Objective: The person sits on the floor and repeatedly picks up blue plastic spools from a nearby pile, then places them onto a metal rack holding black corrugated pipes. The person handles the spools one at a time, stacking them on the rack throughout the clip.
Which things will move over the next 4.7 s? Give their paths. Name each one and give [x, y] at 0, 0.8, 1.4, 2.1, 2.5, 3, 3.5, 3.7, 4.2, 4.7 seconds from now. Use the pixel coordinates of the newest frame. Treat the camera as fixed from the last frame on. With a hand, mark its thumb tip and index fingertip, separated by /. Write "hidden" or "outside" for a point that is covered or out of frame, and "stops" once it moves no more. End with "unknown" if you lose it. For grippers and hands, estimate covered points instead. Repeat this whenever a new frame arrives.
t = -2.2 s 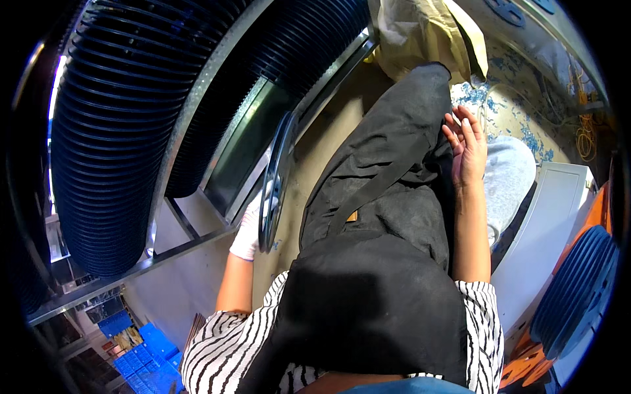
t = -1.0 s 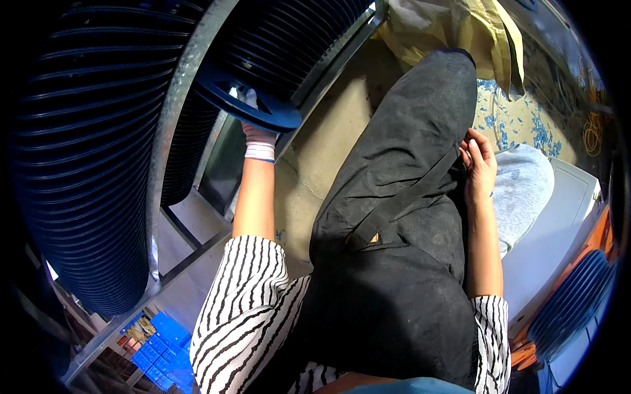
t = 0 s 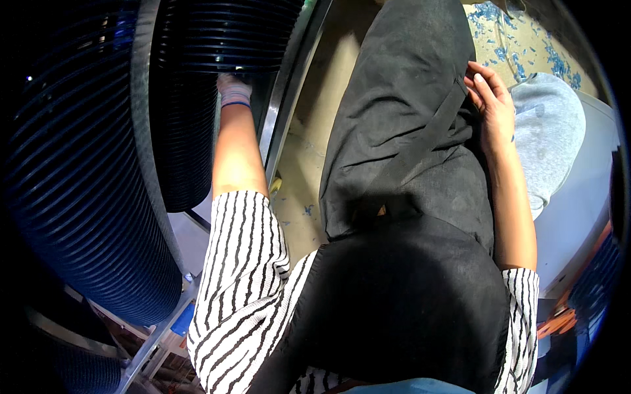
blue plastic spool: [232, 67] [231, 50] [231, 50] hidden hidden hidden hidden hidden hidden hidden
stack of blue plastic spools: [597, 281] [597, 281] [597, 281] [597, 281] [597, 281] hidden hidden hidden hidden [389, 93]
left hand: [225, 63]/[233, 56] [260, 100]/[247, 93] [268, 102]/[255, 93] [331, 41]/[323, 19] unknown
right hand: [476, 74]/[468, 64] [492, 71]/[484, 58] [490, 67]/[480, 54] [554, 108]/[552, 95] unknown

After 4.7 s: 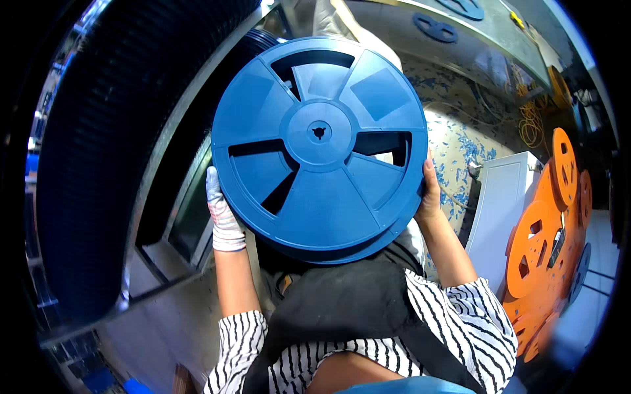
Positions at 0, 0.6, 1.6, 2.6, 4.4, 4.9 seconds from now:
stack of blue plastic spools: [319, 153] [329, 170] [387, 153] [413, 152] [409, 150] [379, 150]
blue plastic spool: [319, 143] [323, 153] [193, 169] [221, 208] [233, 132] hidden
blue plastic spool: hidden hidden [389, 142] [421, 145] [408, 135] [376, 141]
left hand: [208, 170]/[232, 154] [282, 163]/[244, 130] [195, 219]/[224, 175] [217, 222]/[235, 201] [237, 150]/[224, 146] [384, 170]/[367, 117]
right hand: [429, 159]/[412, 136] [419, 173]/[412, 145] [460, 201]/[461, 179] [480, 215]/[466, 202] [476, 214]/[461, 201] [447, 198]/[458, 181]

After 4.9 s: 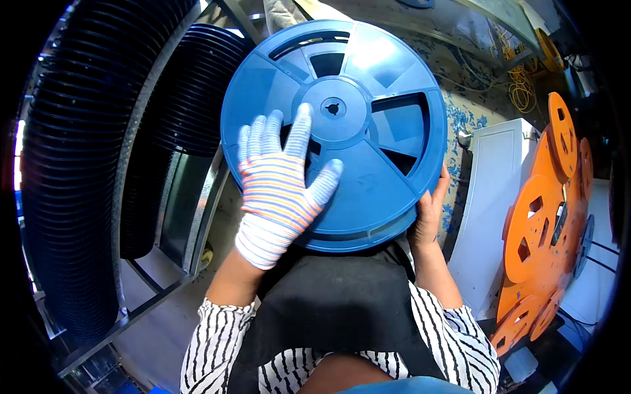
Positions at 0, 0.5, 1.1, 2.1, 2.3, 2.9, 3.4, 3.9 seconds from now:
stack of blue plastic spools: [333, 138] [326, 138] [347, 136] [371, 131] [378, 131] [390, 133] [391, 135] [351, 139]
blue plastic spool: [333, 126] [329, 123] [129, 171] [195, 247] [184, 206] [186, 169] [194, 150] hidden
blue plastic spool: hidden hidden [348, 132] [376, 126] [383, 126] [395, 129] [397, 131] [354, 137]
left hand: [334, 166]/[302, 107] [336, 150]/[325, 97] [151, 217]/[145, 173] [190, 251]/[199, 237] [184, 208]/[182, 195] [181, 163]/[174, 155] [180, 143]/[185, 136] [199, 171]/[183, 162]
right hand: [424, 185]/[439, 159] [395, 208]/[425, 165] [417, 188]/[439, 161] [442, 187]/[453, 164] [443, 188]/[453, 164] [447, 191]/[456, 168] [448, 192]/[457, 170] [430, 191]/[450, 169]

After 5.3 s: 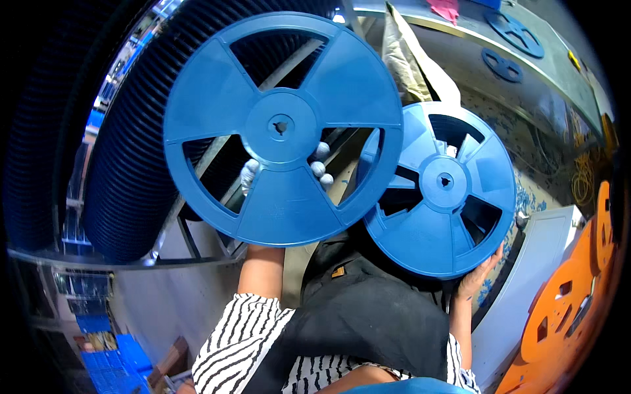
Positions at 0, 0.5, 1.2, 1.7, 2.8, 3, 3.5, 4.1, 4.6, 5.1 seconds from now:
stack of blue plastic spools: [440, 189] [457, 183] [457, 187] [468, 194] [422, 189] [421, 186] [435, 209] [460, 199] [465, 195] [475, 197]
blue plastic spool: [283, 128] [301, 225] [266, 181] [269, 162] hidden hidden hidden hidden hidden hidden
blue plastic spool: [442, 185] [458, 179] [461, 184] [472, 192] [425, 187] [421, 184] [413, 176] [302, 143] [294, 213] [261, 195]
blue plastic spool: hidden hidden hidden hidden hidden hidden hidden [462, 197] [469, 192] [479, 194]
left hand: [253, 168]/[319, 146] [272, 230]/[323, 223] [267, 177]/[275, 173] [263, 152]/[270, 149] [351, 186]/[345, 144] [388, 179]/[420, 143] [381, 176]/[404, 124] [275, 164]/[324, 159] [275, 216]/[306, 214] [263, 196]/[273, 192]
right hand: [489, 258]/[500, 239] [501, 252]/[504, 231] [500, 253]/[509, 237] [480, 262]/[501, 244] [480, 255]/[494, 238] [474, 254]/[492, 233] [478, 255]/[494, 233] [492, 267]/[508, 252] [497, 271]/[513, 245] [505, 272]/[517, 251]

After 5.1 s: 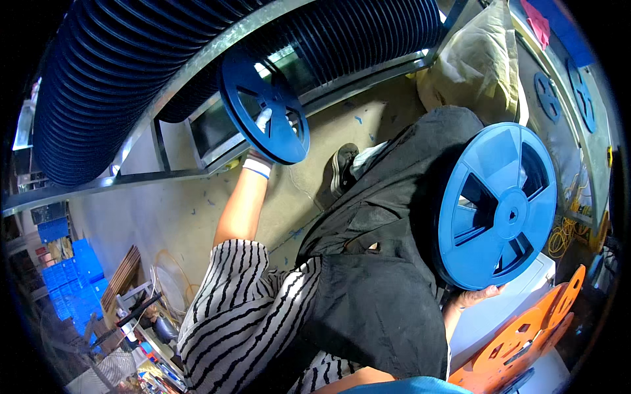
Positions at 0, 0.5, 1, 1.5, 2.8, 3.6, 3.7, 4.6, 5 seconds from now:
stack of blue plastic spools: [495, 207] [496, 213] [495, 206] [474, 191] [481, 200] [487, 195] [487, 195] [492, 203] [491, 203]
blue plastic spool: [265, 106] [280, 74] [283, 71] hidden hidden hidden hidden hidden hidden
blue plastic spool: [500, 207] [501, 213] [499, 207] [480, 192] [564, 123] [319, 163] [313, 163] [269, 81] [288, 64]
blue plastic spool: hidden hidden hidden hidden [482, 197] [491, 195] [491, 195] [497, 204] [496, 204]
left hand: [268, 109]/[281, 107] [276, 60]/[284, 57] [277, 57]/[285, 57] [371, 124]/[366, 91] [467, 67]/[501, 115] [292, 142]/[340, 145] [291, 145]/[335, 146] [277, 73]/[284, 70] [279, 50]/[294, 49]
right hand: [495, 291]/[506, 275] [497, 292]/[509, 278] [495, 292]/[507, 279] [487, 280]/[500, 269] [485, 272]/[501, 262] [494, 275]/[510, 263] stops

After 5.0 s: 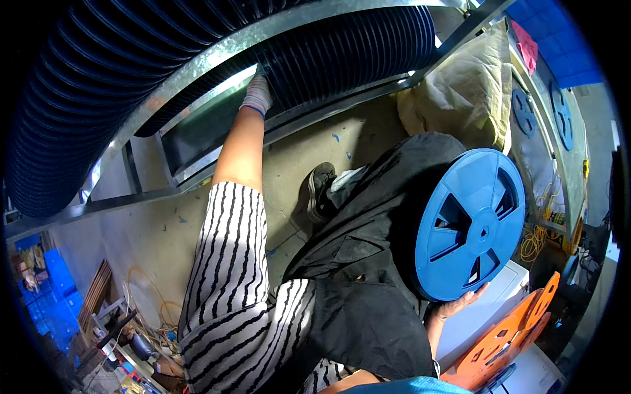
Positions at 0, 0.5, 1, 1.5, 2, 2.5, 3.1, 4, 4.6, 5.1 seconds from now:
stack of blue plastic spools: [468, 225] [464, 221] [457, 218] [454, 227] [457, 222] [460, 220] [464, 214] [466, 220] [464, 219] [459, 216]
blue plastic spool: [473, 226] [467, 223] [460, 217] [470, 224] [513, 128] [427, 133] [251, 185] [259, 90] [264, 78] [260, 85]
left hand: [263, 61]/[279, 60] [264, 97]/[255, 91] [454, 210]/[496, 191] [454, 197]/[495, 206] [490, 134]/[505, 154] [402, 145]/[429, 167] [231, 189]/[266, 186] [252, 75]/[262, 73] [251, 70]/[261, 66] [252, 67]/[268, 62]
right hand: [472, 293]/[487, 282] [469, 293]/[484, 281] [463, 291]/[479, 280] [463, 292]/[477, 277] [461, 288]/[475, 276] [465, 289]/[479, 277] stops

